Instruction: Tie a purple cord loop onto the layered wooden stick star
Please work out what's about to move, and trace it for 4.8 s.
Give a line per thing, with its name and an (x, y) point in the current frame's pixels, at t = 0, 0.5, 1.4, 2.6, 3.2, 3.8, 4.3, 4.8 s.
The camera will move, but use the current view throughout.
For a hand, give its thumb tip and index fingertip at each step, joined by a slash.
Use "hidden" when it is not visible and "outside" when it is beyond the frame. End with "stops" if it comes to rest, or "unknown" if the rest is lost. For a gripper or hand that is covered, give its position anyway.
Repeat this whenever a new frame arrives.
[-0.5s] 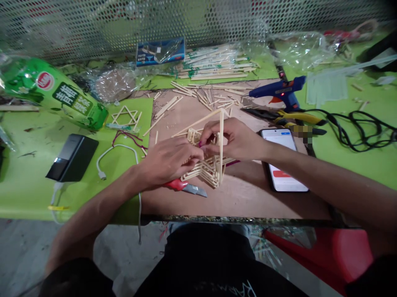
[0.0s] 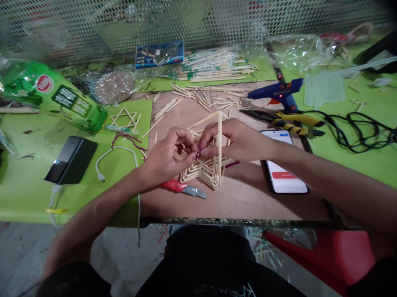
purple cord: (198, 154) (201, 154) (202, 151) (212, 134) (213, 140) (215, 141) (213, 139) (208, 136)
left hand: (193, 156)/(192, 144) (197, 155)/(193, 141) (204, 156)/(197, 136) (213, 137)/(206, 125) (209, 142)/(214, 138) (210, 142)/(215, 140) (211, 141)/(211, 135) (208, 138)/(210, 132)
right hand: (203, 154)/(203, 153) (203, 157)/(202, 154) (203, 153)/(202, 149) (219, 141)/(220, 141) (218, 143)/(220, 144) (216, 142)/(218, 141) (218, 141)/(217, 139) (215, 139)/(214, 135)

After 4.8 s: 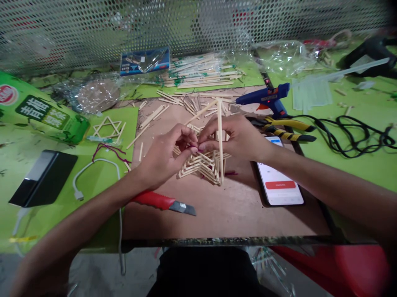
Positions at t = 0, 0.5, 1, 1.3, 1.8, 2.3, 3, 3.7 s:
purple cord: (194, 147) (193, 147) (195, 150) (196, 154) (197, 155) (195, 154) stops
left hand: (194, 148)/(195, 143) (194, 148)/(194, 138) (194, 148)/(188, 137) (196, 170)/(196, 148) (193, 172)/(197, 151) (188, 151)/(194, 140) (190, 152)/(196, 138) (190, 151)/(196, 134)
right hand: (200, 149)/(200, 145) (202, 150)/(203, 148) (202, 146)/(206, 148) (201, 148)/(200, 149) (202, 150)/(200, 151) (202, 153)/(202, 153) (200, 154)/(203, 152) (203, 153)/(197, 158)

